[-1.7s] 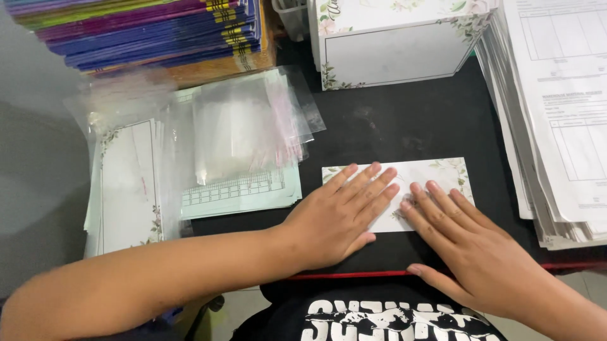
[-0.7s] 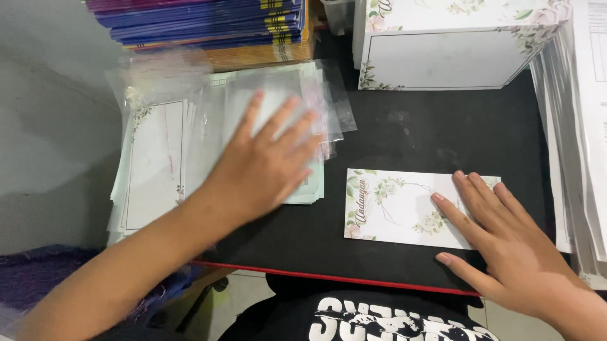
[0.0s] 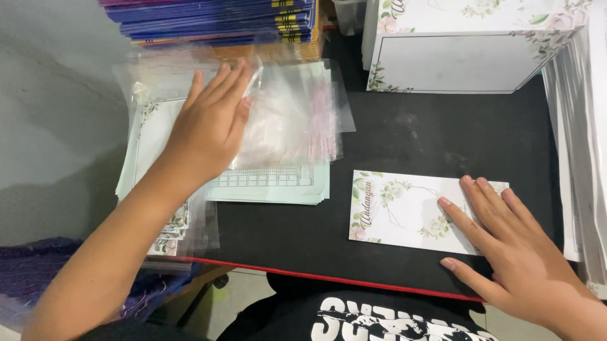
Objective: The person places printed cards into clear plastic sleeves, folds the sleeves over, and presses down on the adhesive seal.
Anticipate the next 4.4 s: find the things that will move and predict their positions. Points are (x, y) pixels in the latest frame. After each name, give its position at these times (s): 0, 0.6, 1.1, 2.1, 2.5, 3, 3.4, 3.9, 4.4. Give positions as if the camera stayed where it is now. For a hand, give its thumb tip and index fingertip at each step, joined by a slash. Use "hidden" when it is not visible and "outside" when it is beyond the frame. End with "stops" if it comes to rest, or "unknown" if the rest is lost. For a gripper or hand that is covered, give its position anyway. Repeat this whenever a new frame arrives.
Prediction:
clear plastic sleeve: (249, 109) (250, 85) (279, 115) (361, 179) (359, 179) (350, 167) (327, 159) (317, 151) (328, 141)
left hand: (251, 100)/(251, 65) (243, 94)/(302, 59) (212, 116)/(288, 68) (349, 267)/(358, 233) (331, 274)/(382, 212) (326, 221)/(343, 182) (294, 180)/(323, 148) (254, 128)/(277, 139) (372, 182)/(350, 153)
right hand: (448, 264)/(438, 199) (414, 267)/(423, 167) (385, 176)/(378, 159) (394, 160)/(402, 169) (393, 164)/(400, 172) (399, 160)/(404, 169) (388, 170)/(399, 178) (386, 171)/(388, 166) (386, 167)/(388, 171)

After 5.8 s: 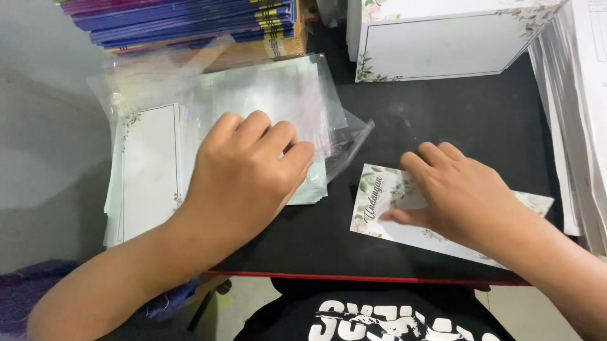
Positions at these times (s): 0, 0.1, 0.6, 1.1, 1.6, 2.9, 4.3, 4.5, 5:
floral invitation card: (444, 214) (444, 207) (407, 189) (419, 173) (403, 197) (376, 168) (297, 149) (294, 146) (276, 142)
clear plastic sleeve: (270, 128) (265, 128) (254, 146) (254, 150) (256, 151) (294, 142) (264, 156) (260, 154) (242, 154)
left hand: (294, 139)/(279, 170) (300, 149)/(282, 169) (309, 157)/(296, 152) (307, 169)/(294, 159) (299, 154)/(293, 161) (332, 179)/(355, 147) (312, 154)/(326, 150) (306, 148)/(323, 141) (298, 137)/(313, 131)
right hand: (385, 218)/(414, 177) (392, 199)/(408, 168) (360, 217)/(378, 131) (378, 203)/(373, 126) (372, 228)/(355, 175) (361, 207)/(395, 148) (383, 164)/(374, 143) (380, 163)/(387, 130) (375, 169)/(379, 125)

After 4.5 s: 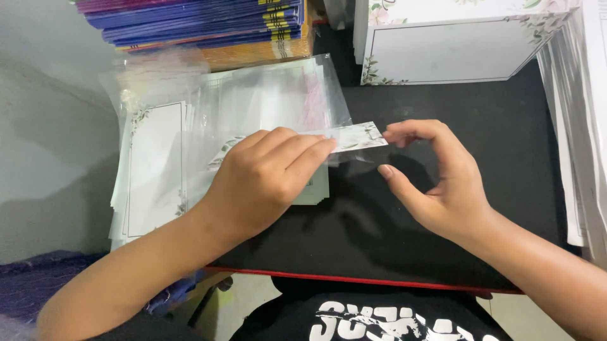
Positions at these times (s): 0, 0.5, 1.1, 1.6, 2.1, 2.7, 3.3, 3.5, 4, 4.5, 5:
floral invitation card: (299, 147) (283, 142) (261, 145) (263, 149) (267, 157) (278, 165) (292, 170) (293, 176) (347, 180) (368, 182) (366, 187)
clear plastic sleeve: (266, 153) (248, 153) (247, 152) (265, 156) (281, 166) (296, 162) (313, 165) (314, 171) (358, 164) (374, 163) (370, 168)
left hand: (311, 149)/(328, 142) (303, 138)/(319, 132) (319, 143)/(333, 138) (335, 150)/(354, 143) (361, 163)/(370, 159) (354, 156)/(362, 141) (353, 172)/(373, 145) (351, 147)/(347, 90) (332, 120)/(321, 113) (331, 118)/(333, 112) (331, 118)/(337, 108)
right hand: (385, 165)/(392, 133) (379, 171)/(384, 128) (364, 199)/(356, 152) (368, 208)/(361, 153) (364, 217)/(359, 168) (397, 165)/(388, 157) (383, 167)/(365, 135) (385, 168)/(367, 130) (406, 141)/(399, 116) (411, 129)/(402, 106) (406, 127)/(396, 106)

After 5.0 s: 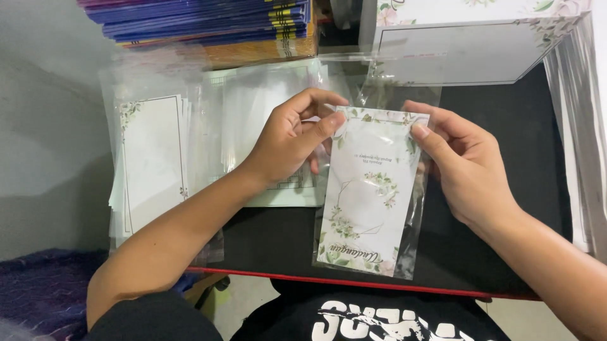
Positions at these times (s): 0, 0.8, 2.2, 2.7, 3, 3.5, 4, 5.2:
floral invitation card: (373, 189) (374, 181) (376, 200) (377, 185) (377, 185) (375, 186) (374, 193) (382, 203)
clear plastic sleeve: (377, 170) (378, 165) (383, 193) (384, 165) (384, 165) (381, 177) (377, 193) (385, 203)
left hand: (339, 119)/(345, 109) (333, 113)/(337, 110) (337, 119)/(346, 109) (339, 117)/(344, 92) (337, 117)/(346, 113) (335, 118)/(340, 102) (323, 115)/(341, 128) (375, 176)/(377, 162)
right hand: (415, 129)/(405, 108) (417, 132)/(419, 103) (417, 131)/(425, 121) (422, 122)/(409, 116) (422, 124)/(414, 98) (432, 124)/(430, 113) (413, 133)/(428, 138) (402, 155)/(411, 121)

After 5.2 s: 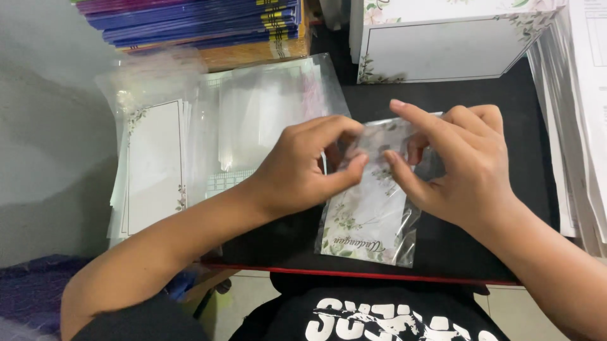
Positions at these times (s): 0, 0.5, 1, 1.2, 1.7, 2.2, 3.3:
floral invitation card: (372, 191) (445, 233) (314, 144) (204, 125) (125, 166) stops
clear plastic sleeve: (376, 191) (445, 235) (322, 139) (211, 121) (129, 159) stops
left hand: (364, 166)/(366, 152) (386, 162)/(410, 123) (233, 151)/(265, 111) (169, 196)/(188, 181) (117, 223)/(73, 172) (144, 192)/(95, 156) (170, 194)/(134, 158)
right hand: (390, 146)/(397, 112) (492, 211)/(467, 209) (388, 70)/(380, 47) (254, 33)/(278, 43) (136, 82)/(109, 84) (128, 144)/(95, 111) (133, 156)/(119, 119)

